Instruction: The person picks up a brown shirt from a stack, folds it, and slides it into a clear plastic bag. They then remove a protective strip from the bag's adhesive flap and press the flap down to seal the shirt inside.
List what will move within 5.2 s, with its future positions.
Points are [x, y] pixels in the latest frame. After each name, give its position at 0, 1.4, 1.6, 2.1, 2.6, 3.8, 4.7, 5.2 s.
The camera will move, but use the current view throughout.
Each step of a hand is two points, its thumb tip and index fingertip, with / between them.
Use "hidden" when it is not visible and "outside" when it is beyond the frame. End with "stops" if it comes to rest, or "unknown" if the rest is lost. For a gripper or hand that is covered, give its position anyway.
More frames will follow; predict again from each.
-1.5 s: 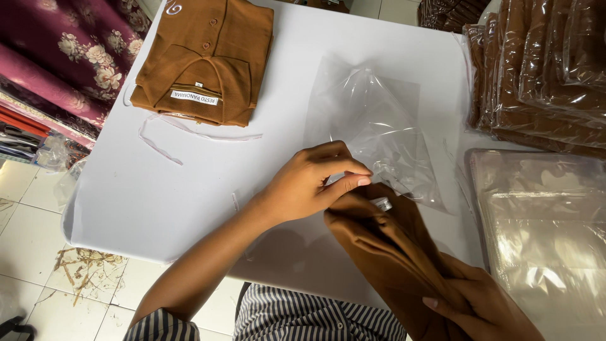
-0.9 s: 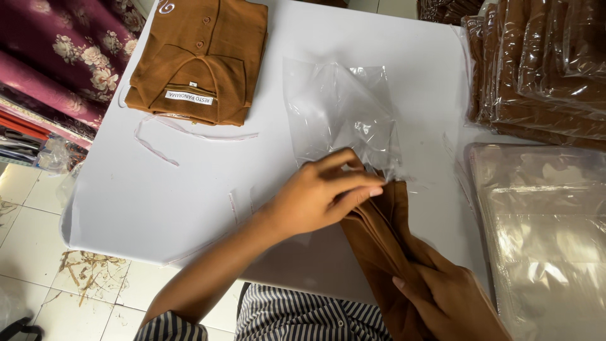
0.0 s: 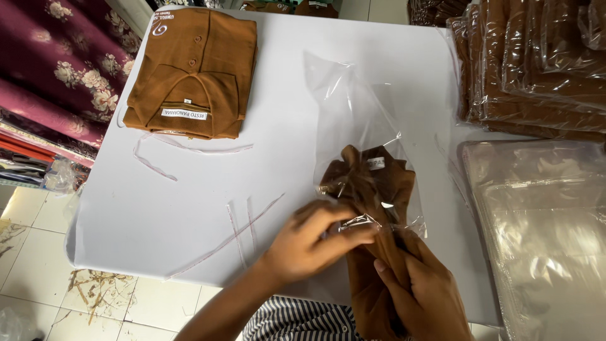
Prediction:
brown polo shirt: [381, 237] [389, 206] [387, 205] [379, 210] [356, 207] [360, 216] [359, 220] [366, 219]
clear plastic bag: [365, 147] [379, 173] [377, 174] [371, 187] [355, 194] stops
left hand: [366, 240]/[362, 222] [329, 248]/[352, 248] [321, 243]/[341, 239] [325, 263]/[347, 265] [320, 270]/[350, 274] [343, 290]/[334, 280] [332, 288]/[334, 282] [325, 281]/[331, 275]
right hand: [381, 265]/[381, 239] [391, 258]/[400, 235] [400, 266]/[401, 254] [374, 252]/[379, 260] [361, 260]/[363, 237] [339, 278]/[369, 214] [368, 256]/[383, 211] [375, 295]/[381, 240]

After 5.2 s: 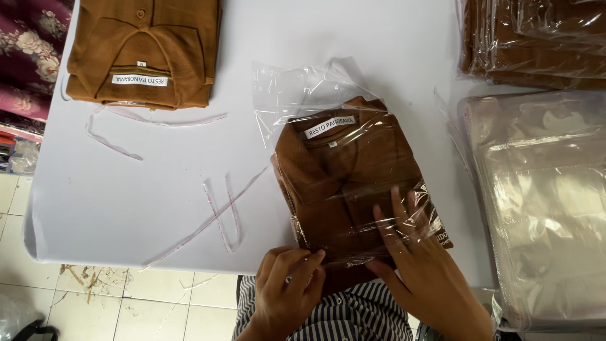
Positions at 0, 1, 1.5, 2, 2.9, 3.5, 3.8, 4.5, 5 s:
brown polo shirt: [358, 189] [359, 200] [364, 199] [356, 193] [355, 192] [356, 189] [358, 189] [357, 210] [356, 188]
clear plastic bag: [346, 166] [351, 168] [357, 167] [353, 165] [357, 163] [357, 162] [359, 160] [359, 176] [358, 161]
left hand: [316, 257]/[321, 251] [284, 230]/[279, 215] [292, 230]/[290, 212] [284, 218]/[284, 212] [300, 56]/[297, 55] [293, 68]/[286, 65] [285, 178]/[281, 184] [282, 232]/[282, 240] [278, 205]/[287, 196]
right hand: [369, 268]/[375, 211] [435, 210]/[436, 191] [434, 226]/[441, 219] [424, 231]/[424, 243] [424, 81]/[437, 79] [427, 86]/[441, 77] [435, 194]/[428, 213] [435, 244]/[426, 242] [432, 212]/[424, 205]

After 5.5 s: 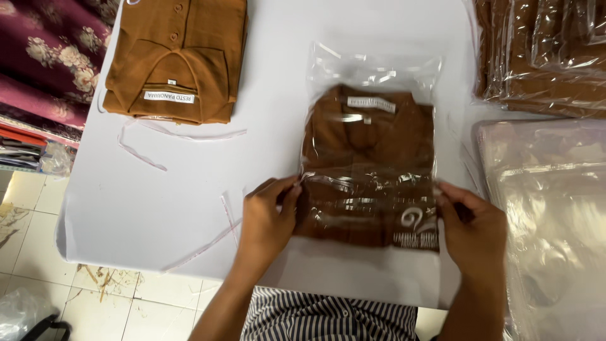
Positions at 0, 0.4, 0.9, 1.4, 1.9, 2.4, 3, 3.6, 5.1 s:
brown polo shirt: [369, 170] [363, 188] [364, 192] [366, 162] [364, 150] [361, 162] [357, 165] [353, 156] [359, 183]
clear plastic bag: [371, 150] [365, 169] [366, 173] [365, 145] [364, 138] [360, 150] [357, 154] [353, 148] [360, 178]
left hand: [293, 191]/[300, 179] [290, 222]/[293, 204] [291, 227]/[296, 221] [292, 205]/[297, 203] [293, 198]/[299, 190] [292, 207]/[296, 198] [301, 235]/[305, 229] [290, 237]/[286, 220] [287, 225]/[291, 213]
right hand: [440, 202]/[437, 187] [437, 236]/[427, 219] [436, 237]/[430, 219] [439, 209]/[443, 193] [436, 200]/[444, 177] [335, 264]/[332, 254] [322, 225]/[317, 200] [326, 250]/[324, 206] [430, 239]/[428, 205]

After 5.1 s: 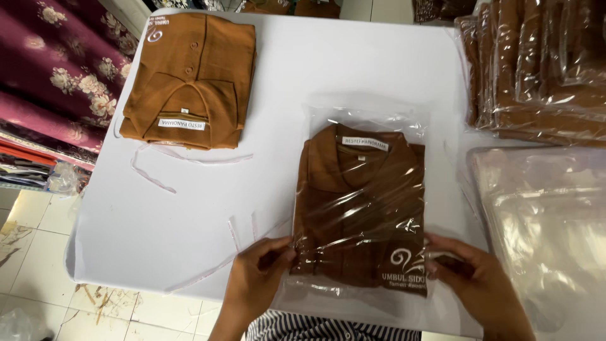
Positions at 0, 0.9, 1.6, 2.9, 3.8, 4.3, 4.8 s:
brown polo shirt: [360, 208] [358, 178] [357, 183] [365, 210] [365, 164] [363, 169] [362, 176]
clear plastic bag: [361, 204] [358, 185] [357, 191] [364, 215] [364, 174] [362, 184] [361, 192]
left hand: [291, 249]/[295, 237] [291, 239]/[293, 222] [302, 235]/[287, 215] [301, 245]/[305, 220] [299, 217]/[301, 196] [298, 221]/[297, 198] [290, 235]/[294, 216]
right hand: [430, 264]/[427, 230] [430, 253]/[427, 221] [409, 246]/[424, 222] [426, 267]/[421, 233] [428, 235]/[432, 204] [425, 238]/[428, 208] [426, 258]/[425, 221]

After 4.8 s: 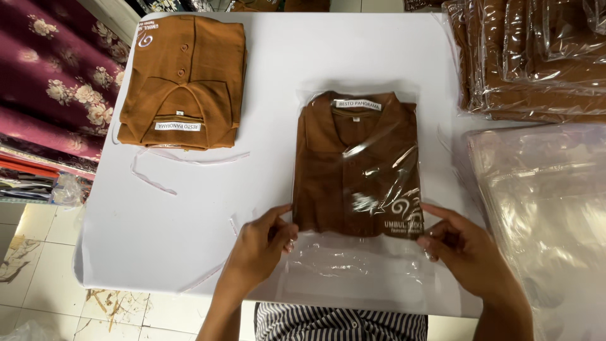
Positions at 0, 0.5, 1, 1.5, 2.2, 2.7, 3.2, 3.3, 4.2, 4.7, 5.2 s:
brown polo shirt: [357, 166] [356, 161] [354, 169] [354, 173] [379, 179] [350, 178] [339, 194] [341, 194] [339, 200] [336, 191] [354, 177]
clear plastic bag: [357, 182] [356, 177] [354, 185] [355, 187] [382, 195] [350, 184] [341, 205] [343, 205] [340, 209] [336, 199] [354, 185]
left hand: [290, 228]/[293, 210] [295, 223]/[292, 206] [354, 205]/[343, 166] [297, 199]/[284, 183] [331, 227]/[317, 214] [328, 216]/[332, 196] [294, 184]/[275, 159] [295, 178]/[271, 151] [384, 276]/[378, 242] [389, 183]/[379, 150] [400, 174]/[400, 138]
right hand: [425, 242]/[422, 207] [419, 236]/[418, 204] [370, 207]/[375, 169] [422, 222]/[429, 199] [434, 215]/[444, 187] [352, 264]/[345, 211] [287, 276]/[281, 244] [318, 264]/[310, 240] [393, 266]/[385, 261] [376, 260]/[360, 249] [381, 253]/[371, 241]

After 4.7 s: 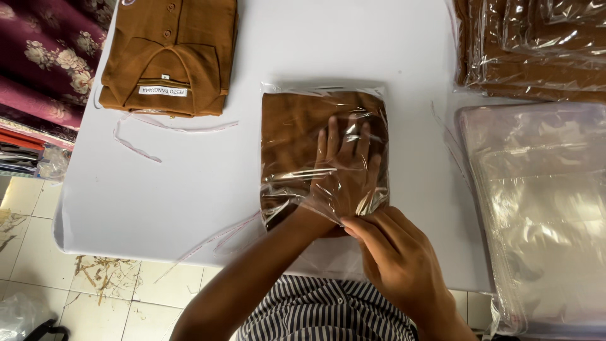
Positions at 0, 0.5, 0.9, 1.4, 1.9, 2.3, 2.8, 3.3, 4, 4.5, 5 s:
brown polo shirt: [324, 161] [345, 150] [344, 149] [342, 155] [339, 186] [352, 185] [355, 186] [361, 200] [357, 206] stops
clear plastic bag: [324, 169] [344, 158] [343, 159] [341, 165] [335, 193] [349, 192] [350, 193] [352, 189] [358, 193] stops
left hand: [379, 156]/[370, 122] [392, 151]/[393, 114] [411, 155]/[409, 110] [401, 161]/[392, 125] [394, 224]/[393, 177] [344, 319]/[348, 274] [304, 237]/[325, 205] [340, 213]/[349, 171] [305, 156]/[305, 121] [394, 120]/[395, 115] [416, 97]/[418, 99]
right hand: [360, 228]/[344, 215] [366, 221]/[356, 209] [384, 209]/[384, 187] [410, 169]/[413, 156] [409, 160]/[400, 164] [430, 145]/[433, 151] [404, 176]/[419, 146] [366, 249]/[381, 208] [407, 115]/[412, 119] [421, 109]/[419, 102] [421, 103]/[420, 99]

